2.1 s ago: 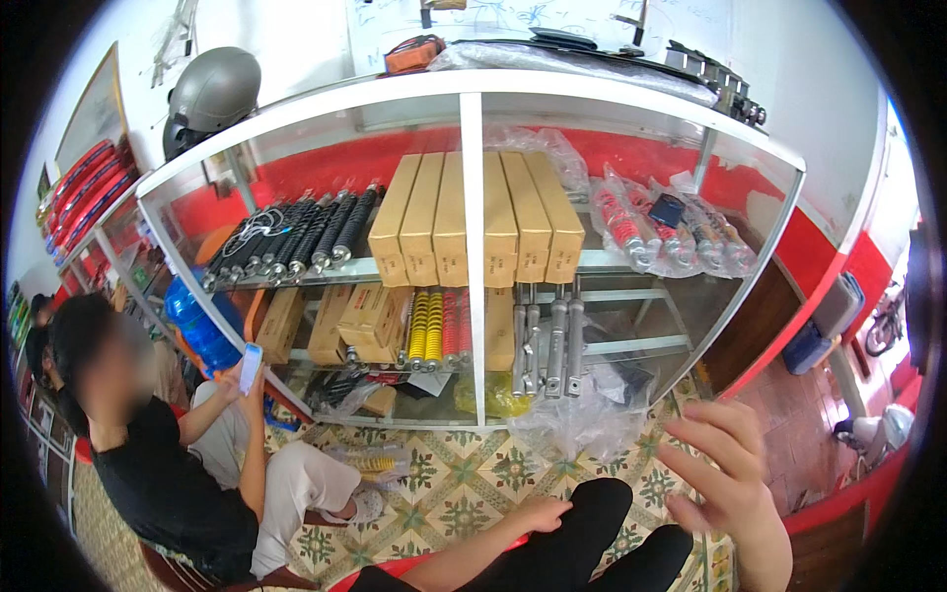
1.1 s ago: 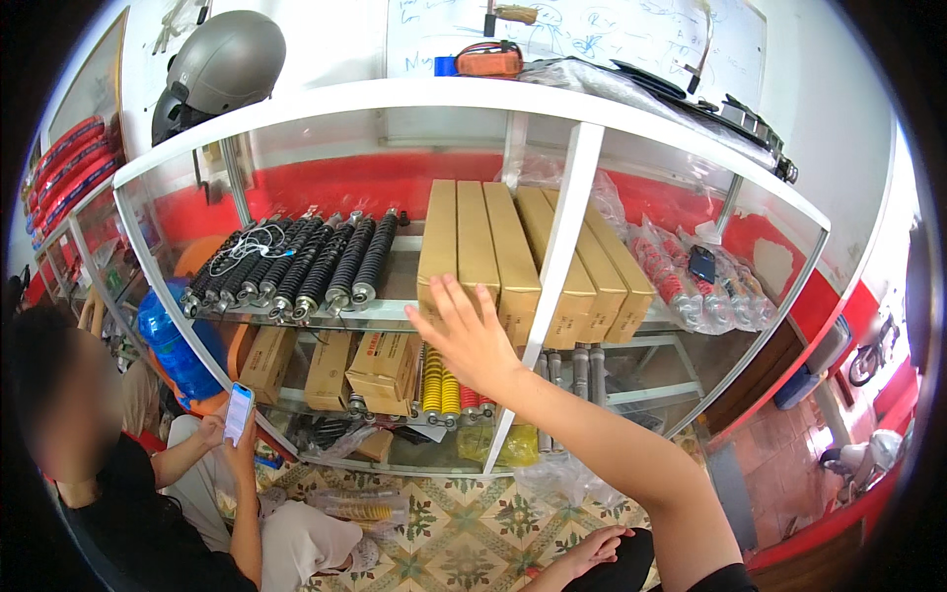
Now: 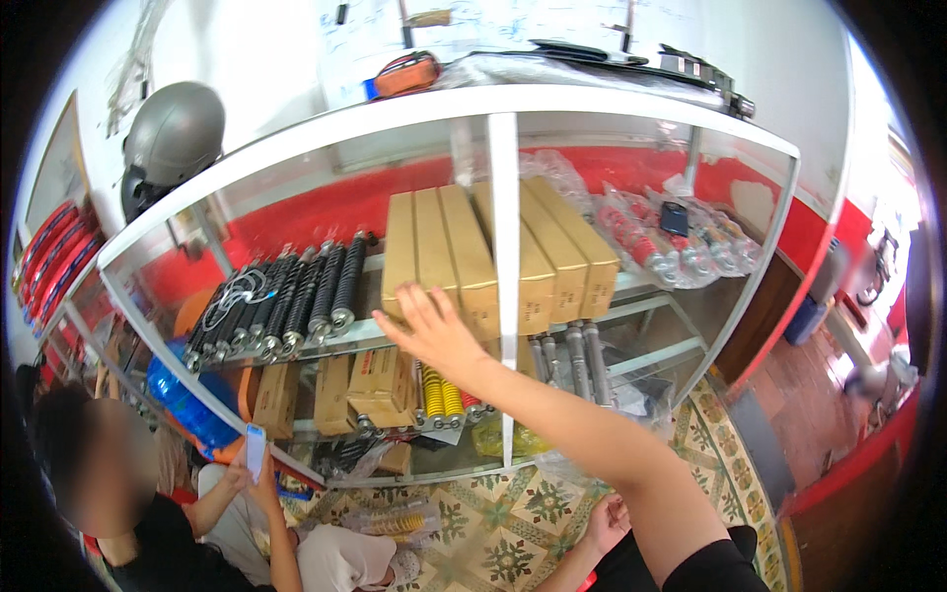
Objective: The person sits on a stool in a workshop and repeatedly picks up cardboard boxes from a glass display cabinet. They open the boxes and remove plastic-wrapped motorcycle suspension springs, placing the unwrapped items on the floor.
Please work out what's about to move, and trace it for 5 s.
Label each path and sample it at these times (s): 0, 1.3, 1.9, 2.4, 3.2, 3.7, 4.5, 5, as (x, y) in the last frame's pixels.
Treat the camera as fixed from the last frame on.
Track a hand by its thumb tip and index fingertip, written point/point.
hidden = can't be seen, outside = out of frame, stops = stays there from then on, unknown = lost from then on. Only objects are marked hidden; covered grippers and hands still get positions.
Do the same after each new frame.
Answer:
long brown cardboard box: (400, 255) (419, 357) (569, 471) (720, 490) (750, 512) (788, 524) (810, 507) (794, 520)
left hand: (616, 493)/(619, 499) (397, 382)/(435, 361) (536, 509)/(541, 484) (685, 537)/(686, 488) (697, 543)/(697, 501) (778, 519)/(770, 451) (780, 517)/(772, 476) (771, 512)/(759, 481)
right hand: (414, 336)/(379, 311) (457, 487)/(417, 477) outside (703, 522)/(731, 484) (795, 481)/(811, 442) (768, 539)/(810, 476) (776, 543)/(809, 506) (766, 542)/(805, 500)

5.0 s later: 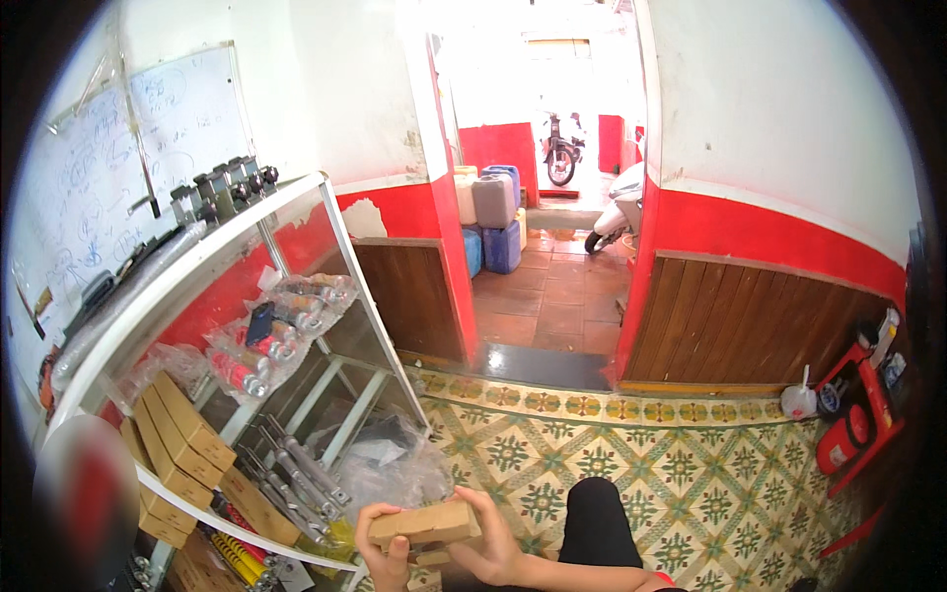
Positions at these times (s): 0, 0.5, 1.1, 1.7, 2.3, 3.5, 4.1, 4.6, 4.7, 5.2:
long brown cardboard box: (426, 533) (449, 535) (420, 537) (429, 526) (434, 542) (455, 524) (422, 558) (401, 528) (403, 526) (409, 520)
left hand: (403, 536)/(394, 509) (419, 534)/(424, 509) (389, 540)/(395, 505) (387, 485)/(387, 496) (397, 554)/(406, 509) (403, 520)/(399, 487) (368, 536)/(382, 500) (410, 547)/(425, 516) (414, 542)/(429, 512) (420, 542)/(435, 517)
right hand: (450, 544)/(461, 488) (464, 512)/(468, 490) (455, 519)/(448, 505) (454, 538)/(456, 502) (514, 521)/(473, 501) (496, 546)/(469, 506) (401, 571)/(359, 550) (400, 587)/(355, 565) (404, 587)/(354, 566) (399, 579)/(353, 557)

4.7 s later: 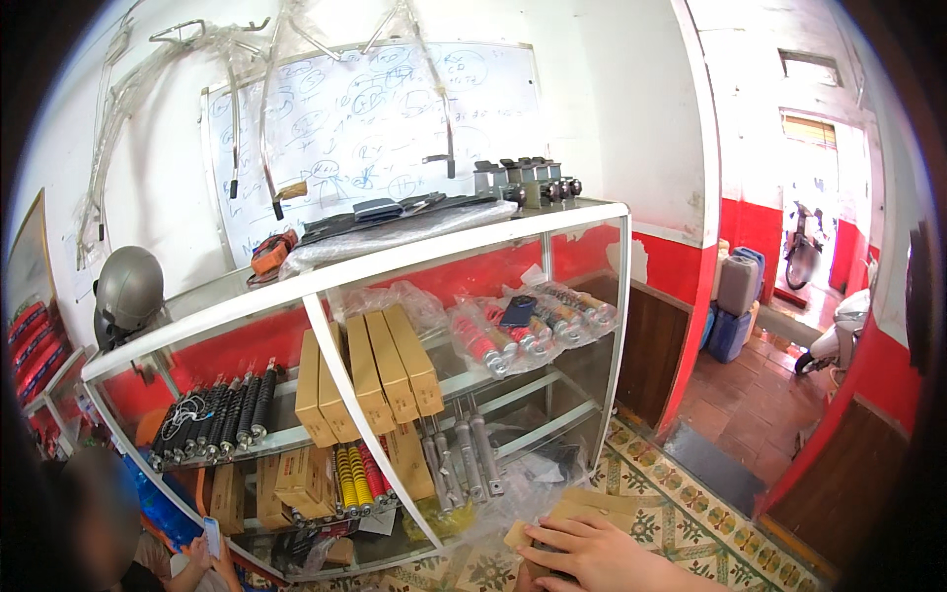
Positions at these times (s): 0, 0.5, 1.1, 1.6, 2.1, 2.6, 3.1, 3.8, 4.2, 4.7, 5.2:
long brown cardboard box: (570, 536) (573, 532) (606, 565) outside outside outside outside outside outside outside (526, 565)
left hand: (556, 553)/(578, 537) (556, 556)/(576, 543) (566, 571)/(581, 562) outside outside outside outside outside outside/(507, 579) outside/(563, 587) (486, 582)/(507, 554)
right hand: (549, 581)/(528, 546) (552, 573)/(532, 539) (599, 543)/(592, 506) (715, 560)/(720, 533) outside outside outside outside outside outside outside

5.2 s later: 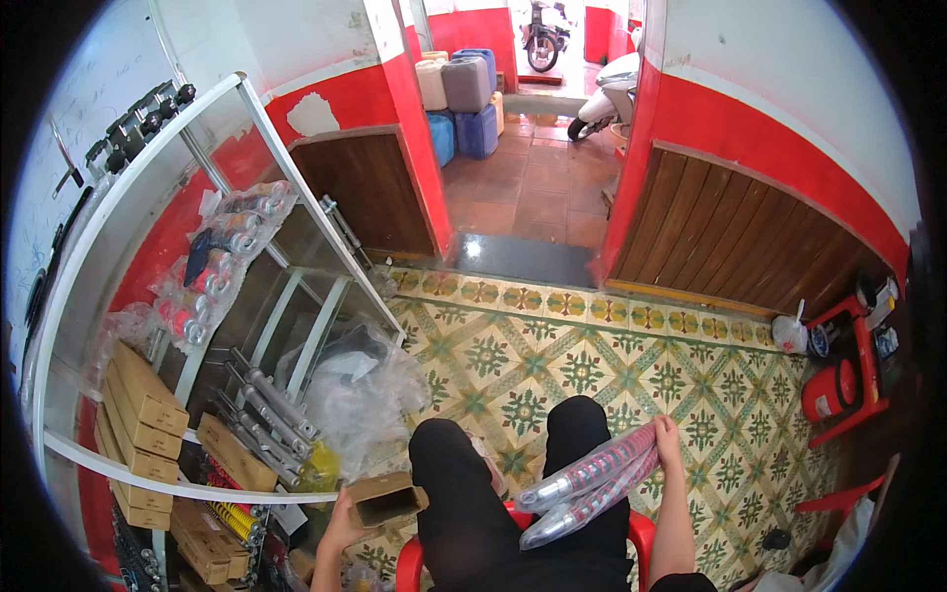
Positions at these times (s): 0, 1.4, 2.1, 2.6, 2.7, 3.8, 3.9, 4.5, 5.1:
long brown cardboard box: (382, 503) (343, 504) (332, 510) stops
plastic-wrapped red suspension spring: (589, 471) (631, 476) (642, 474) (643, 474) (647, 478) (590, 461) (593, 456) (610, 459) (601, 453)
plastic-wrapped red suspension spring: (599, 499) (630, 442) (635, 440) (635, 440) (642, 442) (609, 477) (610, 474) (627, 476) (621, 466)
left hand: (380, 529)/(369, 493) (348, 515)/(350, 516) (332, 520)/(335, 523) (326, 525)/(327, 535) (328, 526)/(328, 536) (595, 509)/(592, 457) (595, 509)/(589, 458) (613, 507)/(608, 454) (608, 494)/(587, 440)
right hand: (656, 419)/(652, 420) (678, 402)/(673, 401) (669, 399)/(670, 400) (677, 400)/(675, 399) (684, 400)/(679, 399) (634, 402)/(630, 401) (640, 400)/(630, 399) (674, 400)/(657, 400) (658, 371)/(646, 378)

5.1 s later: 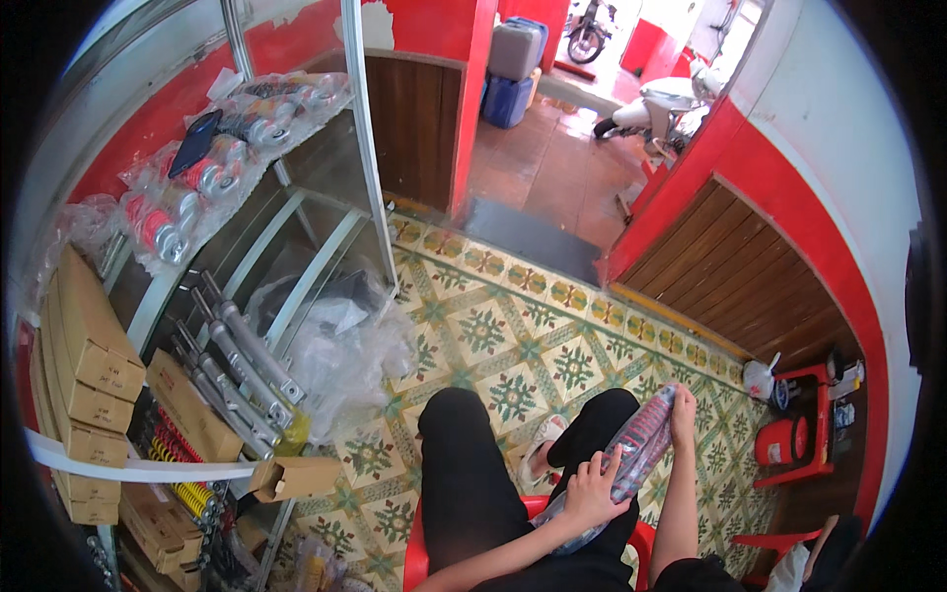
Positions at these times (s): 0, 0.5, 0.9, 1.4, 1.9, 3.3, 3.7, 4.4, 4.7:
plastic-wrapped red suspension spring: (618, 456) (623, 443) (618, 454) (613, 449) (635, 444) (529, 425) (538, 427) (507, 359) (534, 348)
plastic-wrapped red suspension spring: (636, 471) (642, 464) (647, 464) (638, 466) (658, 466) (646, 453) (646, 487) (570, 440) (525, 414)
left hand: (625, 497)/(618, 443) (622, 492)/(616, 442) (618, 492)/(623, 446) (618, 492)/(611, 438) (642, 496)/(619, 442) (532, 407)/(534, 418) (535, 404)/(534, 416) (508, 334)/(522, 335) (549, 340)/(547, 350)
right hand: (678, 385)/(664, 389) (666, 384)/(661, 391) (638, 482)/(650, 471) (599, 526)/(590, 525) (597, 486)/(590, 482) (633, 524)/(657, 512) (630, 560)/(653, 543) (562, 505)/(561, 506) (505, 448)/(502, 453)

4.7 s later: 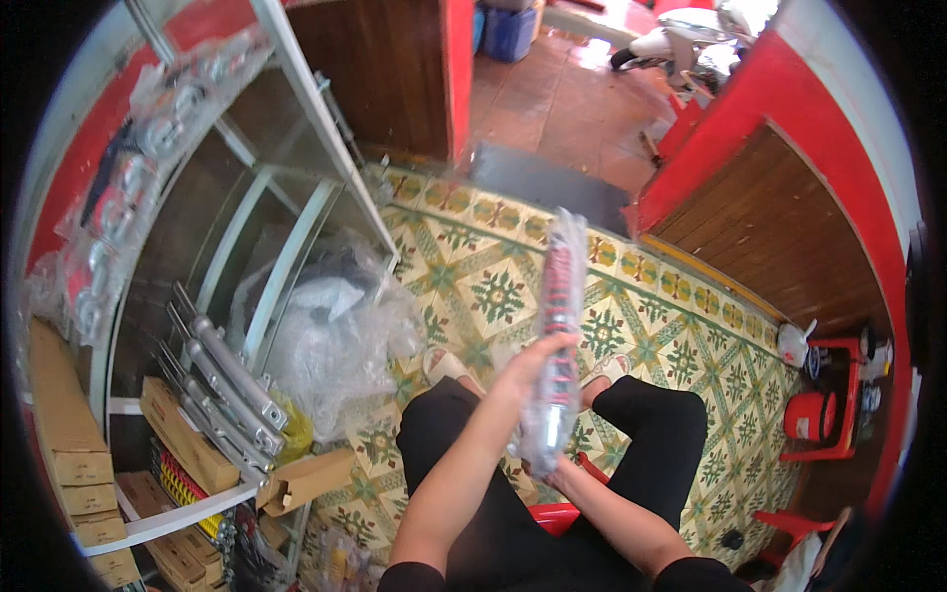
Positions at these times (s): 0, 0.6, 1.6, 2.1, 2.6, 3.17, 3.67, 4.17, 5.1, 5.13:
plastic-wrapped red suspension spring: (556, 343) (582, 349) (600, 363) (573, 320) (576, 319) (549, 345) (554, 364) (557, 366) (535, 372) (535, 371)
plastic-wrapped red suspension spring: (550, 406) (493, 348) (486, 362) (481, 356) (468, 367) stops
left hand: (576, 333)/(572, 344) (597, 370)/(583, 356) (617, 383)/(608, 377) (593, 340)/(581, 328) (590, 344)/(594, 339) (549, 318)/(560, 326) (549, 334)/(574, 328) (552, 306)/(550, 301) (497, 309)/(530, 288) (494, 308)/(527, 286)
right hand: (525, 439)/(521, 444) (497, 406)/(507, 396) (493, 420)/(506, 409) (516, 386)/(504, 381) (573, 411)/(566, 393) (558, 439)/(569, 414) (547, 465)/(530, 441) (554, 449)/(563, 436) (553, 482)/(547, 462) (553, 478)/(550, 464)

